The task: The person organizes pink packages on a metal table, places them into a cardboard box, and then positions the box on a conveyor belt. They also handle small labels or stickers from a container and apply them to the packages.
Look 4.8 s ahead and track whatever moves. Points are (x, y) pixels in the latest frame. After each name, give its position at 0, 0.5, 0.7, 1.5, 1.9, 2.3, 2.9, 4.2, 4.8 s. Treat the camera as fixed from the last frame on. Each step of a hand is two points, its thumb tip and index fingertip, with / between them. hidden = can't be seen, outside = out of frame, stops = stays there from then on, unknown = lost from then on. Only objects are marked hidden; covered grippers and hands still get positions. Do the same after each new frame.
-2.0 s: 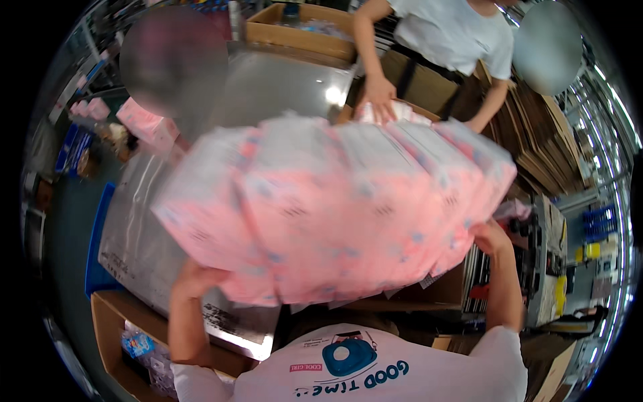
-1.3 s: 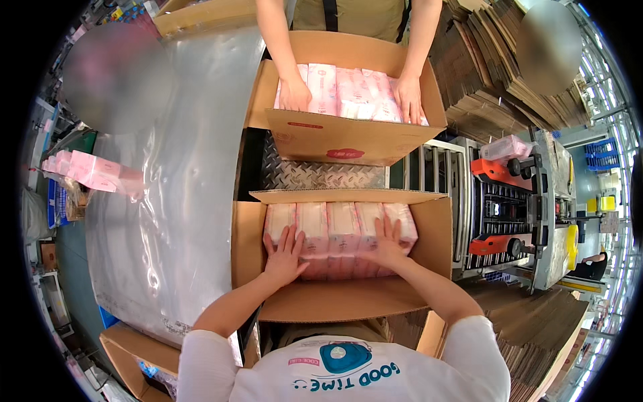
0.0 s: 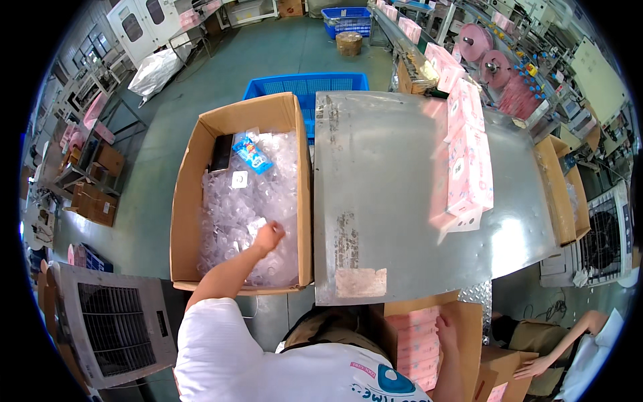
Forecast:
cardboard carton with red logo: (434, 347) (434, 357) (436, 355) (417, 351) stops
clear plastic hook: (261, 227) (365, 229) hidden hidden hidden hidden hidden hidden hidden
pink tissue pack: (469, 173) (469, 173) (469, 173) (469, 173) (469, 173) (475, 174) (435, 198) (435, 198) (445, 210)
pink tissue pack: (465, 111) (465, 111) (465, 111) (504, 132) (502, 144) (496, 194) (455, 221) (470, 222) (471, 229)
pink tissue pack: (444, 65) (444, 65) (444, 65) (474, 107) (461, 108) (392, 141) (410, 175) (410, 175) (428, 179)
pink tissue pack: hidden hidden hidden (464, 64) (464, 64) (464, 64) (475, 117) (407, 159) (445, 128)
pink tissue pack: hidden hidden hidden (467, 44) (467, 44) (467, 44) (456, 101) (369, 129) (370, 132)
left hand: (282, 231)/(277, 227) (363, 213)/(368, 213) (431, 312)/(438, 307) (469, 119)/(473, 94) (447, 108)/(450, 90) (366, 124)/(383, 112) (467, 108)/(455, 88) (340, 234)/(383, 197) (369, 126)/(369, 143)
right hand: (436, 320)/(437, 317) (428, 333)/(431, 327) (445, 343)/(446, 338) (480, 140)/(501, 143) (498, 167)/(512, 148) (484, 223)/(497, 194) (472, 111)/(494, 119) (474, 225)/(470, 228) (476, 227)/(462, 233)

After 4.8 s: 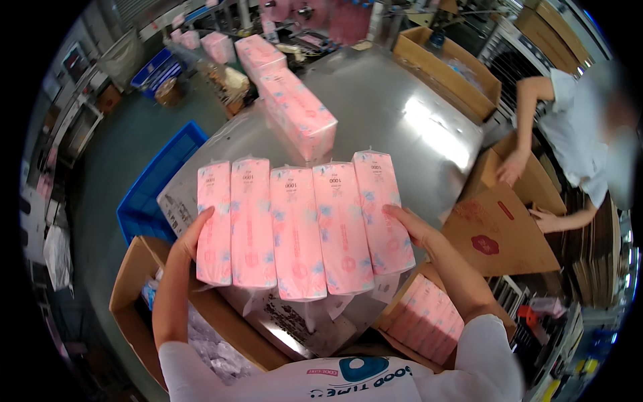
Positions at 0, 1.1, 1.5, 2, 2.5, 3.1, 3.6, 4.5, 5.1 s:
cardboard carton with red logo: (432, 317) (432, 317) (432, 317) (470, 334) (472, 342) (478, 337) (531, 331) (547, 372) (547, 372)
pink tissue pack: (342, 229) (488, 339) (513, 362) (513, 362) (513, 362) hidden hidden hidden hidden
pink tissue pack: (384, 211) (481, 343) (470, 352) (470, 352) hidden hidden hidden hidden hidden
pink tissue pack: (297, 233) (497, 337) (532, 367) (532, 367) (532, 367) hidden hidden hidden hidden
pink tissue pack: (252, 223) (516, 334) (545, 369) (545, 369) (545, 369) hidden hidden hidden hidden
pink tissue pack: (214, 223) (427, 304) (404, 302) (404, 302) hidden hidden hidden hidden hidden
left hand: (212, 209)/(228, 215) (429, 316)/(449, 291) (413, 309)/(426, 282) (420, 328)/(416, 320) (439, 346)/(452, 327) (435, 309)/(433, 288) (491, 305)/(492, 286) (394, 308)/(388, 300) (418, 323)/(413, 315)
right hand: (387, 208)/(378, 216) (464, 333)/(487, 321) (470, 329)/(481, 318) (500, 358)/(496, 361) (455, 388)/(457, 374) (484, 361)/(474, 370) (516, 333)/(525, 330) outside unknown

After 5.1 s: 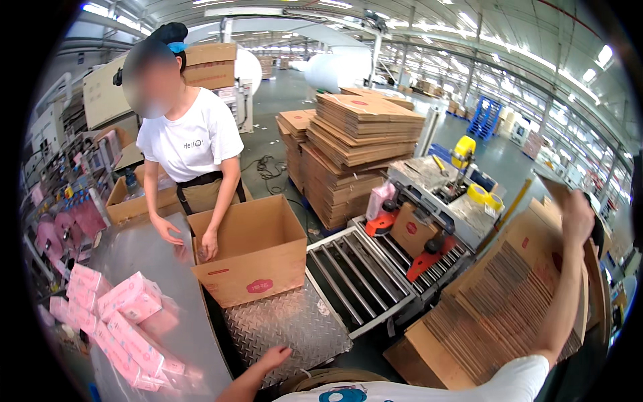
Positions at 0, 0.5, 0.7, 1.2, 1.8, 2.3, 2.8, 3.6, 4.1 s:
cardboard carton with red logo: (578, 236) (381, 253) (322, 286) (317, 301) (314, 320) (312, 309) (285, 335) (308, 319) (286, 328)
left hand: (293, 350)/(289, 350) (266, 301)/(242, 280) (258, 306)/(242, 303) (267, 309)/(252, 305) (289, 331)/(273, 313) (270, 287)/(260, 281) (227, 343)/(209, 332) (250, 370)/(254, 369) outside
right hand: (568, 196)/(573, 202) (533, 153)/(514, 160) (426, 204)/(430, 203) (373, 263)/(385, 254) (371, 330)/(358, 307) (354, 304)/(356, 279) (354, 310)/(349, 315) (383, 273)/(383, 259) (337, 281)/(340, 271)

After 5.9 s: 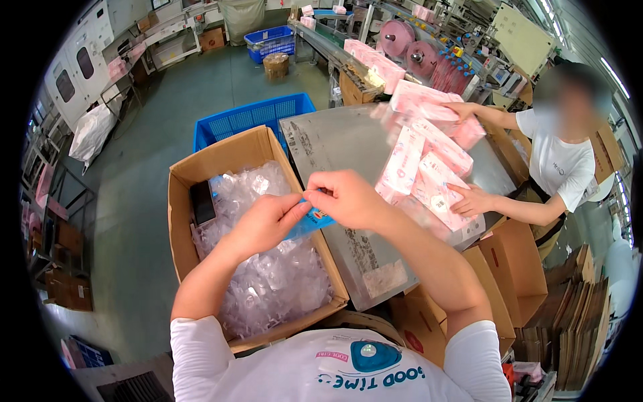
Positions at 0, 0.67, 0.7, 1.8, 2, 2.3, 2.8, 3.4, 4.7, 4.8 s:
blue sachet: (309, 219) (338, 253) (335, 252) (293, 239) stops
pale blue gel patch: hidden hidden hidden (349, 181) (359, 183) (383, 197) (423, 209) (430, 218) (401, 217) (396, 216)
left hand: (307, 209)/(303, 214) (327, 253)/(327, 250) (324, 250)/(324, 247) (288, 229)/(289, 223) (268, 213)/(262, 201) (363, 216)/(368, 185) (418, 220)/(428, 194) (430, 238)/(432, 202) (390, 210)/(394, 210) (389, 211)/(392, 209)
right hand: (308, 198)/(316, 203) (383, 243)/(387, 253) (386, 240)/(389, 249) (372, 168)/(370, 173) (389, 163)/(384, 169) (398, 179)/(392, 185) (432, 206)/(429, 206) (437, 220)/(433, 219) (418, 223)/(416, 219) (408, 222)/(409, 217)

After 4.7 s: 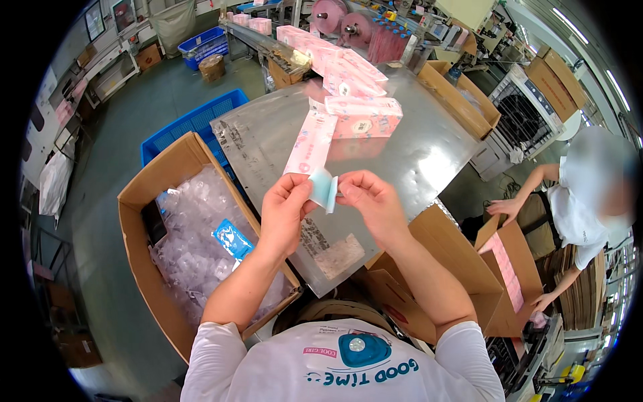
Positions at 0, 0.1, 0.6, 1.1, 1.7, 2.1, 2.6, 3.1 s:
pale blue gel patch: (323, 189) (319, 189) (257, 197) (272, 200) (194, 197) (226, 206) (267, 200) (301, 204)
clear backing film: hidden hidden hidden (282, 202) (315, 224) (338, 246) hidden hidden
left hand: (308, 183)/(314, 183) (308, 185)/(313, 182) (247, 197)/(251, 194) (259, 196)/(265, 193) (177, 200)/(185, 193) (195, 202)/(208, 196) (237, 193)/(252, 188) (264, 189)/(288, 180)
right hand: (343, 191)/(340, 187) (332, 192)/(334, 187) (275, 202)/(279, 201) (286, 201)/(287, 202) (340, 226)/(340, 229) (355, 235)/(352, 231) (354, 223)/(354, 208) (349, 207)/(313, 216)

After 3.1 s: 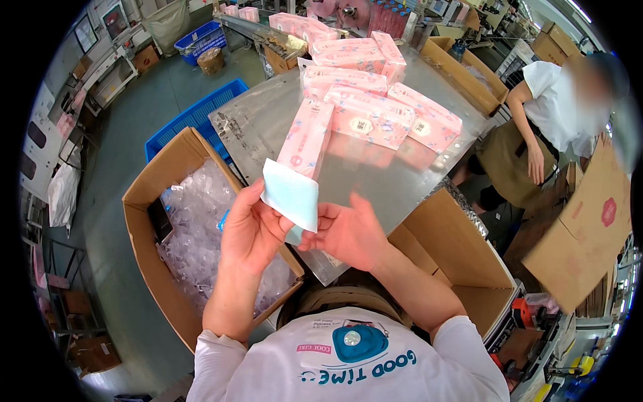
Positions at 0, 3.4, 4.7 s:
pale blue gel patch: (294, 236) (294, 236) (308, 216)
left hand: (253, 183)/(277, 172) outside/(117, 338) (309, 226)/(295, 220)
right hand: (344, 195)/(307, 206) (531, 234)/(543, 209) (372, 165)/(373, 164)

